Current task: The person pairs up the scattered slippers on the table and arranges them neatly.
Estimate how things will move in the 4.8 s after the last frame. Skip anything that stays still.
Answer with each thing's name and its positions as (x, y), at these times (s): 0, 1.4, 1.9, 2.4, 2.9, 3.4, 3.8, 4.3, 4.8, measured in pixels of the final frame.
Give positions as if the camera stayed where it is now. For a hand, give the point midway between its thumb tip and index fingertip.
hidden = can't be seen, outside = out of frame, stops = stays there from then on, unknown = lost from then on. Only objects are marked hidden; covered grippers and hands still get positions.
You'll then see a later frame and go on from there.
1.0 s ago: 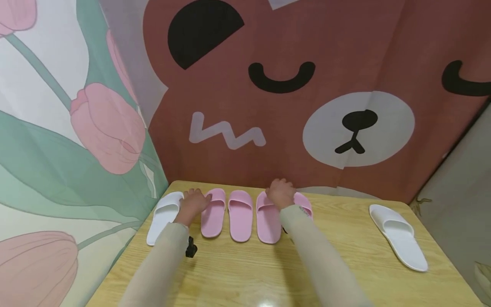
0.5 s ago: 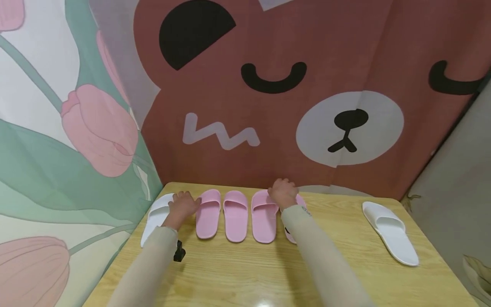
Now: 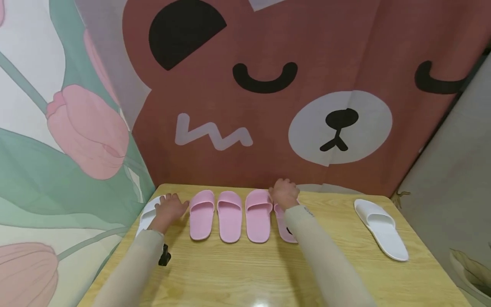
white slipper: (150, 219) (158, 219) stops
left hand: (183, 201) (161, 206) stops
right hand: (278, 188) (294, 190) (301, 191) (309, 192) (321, 192) (327, 195) (335, 197) (348, 197) (358, 201)

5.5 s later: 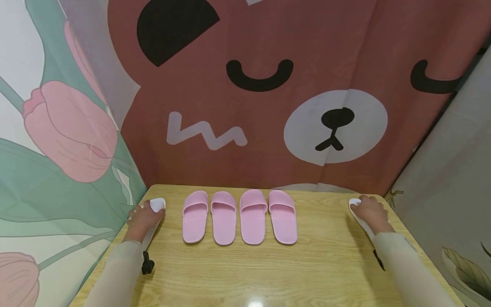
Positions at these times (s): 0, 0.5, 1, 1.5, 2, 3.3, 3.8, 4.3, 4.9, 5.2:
white slipper: (150, 223) (150, 224) (150, 224) (150, 223) (150, 223) (152, 223) (155, 221) (156, 219) (158, 218) (160, 216)
left hand: (156, 208) (157, 208) (157, 209) (157, 209) (156, 210) (158, 208) (160, 204) (163, 201) (165, 198) (167, 197)

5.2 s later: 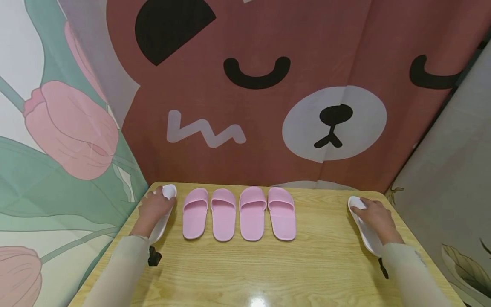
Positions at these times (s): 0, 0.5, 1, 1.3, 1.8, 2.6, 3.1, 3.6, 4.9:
white slipper: (160, 213) (165, 212) (168, 210) (169, 210) (172, 210) (179, 209) (181, 210) (185, 209) (195, 208)
white slipper: (367, 225) (363, 224) (362, 224) (361, 224) (360, 224) (358, 225) (357, 226) stops
left hand: (167, 194) (172, 191) (176, 190) (177, 189) (180, 189) (186, 187) (189, 188) (194, 188) (203, 186)
right hand: (361, 203) (357, 202) (356, 202) (355, 202) (355, 202) (353, 202) stops

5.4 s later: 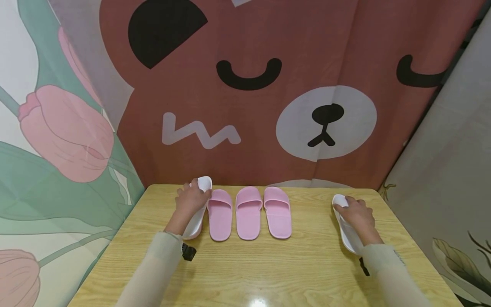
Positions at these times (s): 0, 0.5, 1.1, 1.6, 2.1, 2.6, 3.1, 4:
white slipper: (196, 207) (200, 207) (205, 206) (209, 206) (214, 205) (218, 205) (222, 205) (233, 205)
left hand: (204, 186) (210, 184) (215, 183) (218, 184) (223, 184) (228, 183) (231, 183) (242, 183)

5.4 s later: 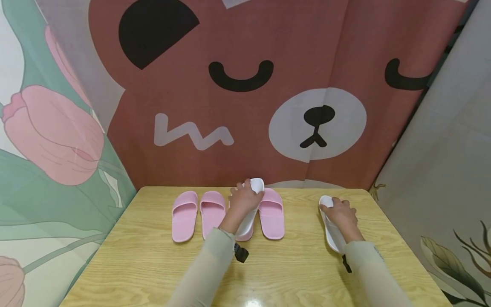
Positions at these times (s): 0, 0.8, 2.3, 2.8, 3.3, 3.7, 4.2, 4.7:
white slipper: (248, 207) (260, 207) (289, 215) (295, 218) (297, 219) (299, 221) (302, 223) (302, 224)
left hand: (257, 186) (271, 185) (301, 194) (306, 197) (309, 198) (310, 200) (312, 203) (313, 207)

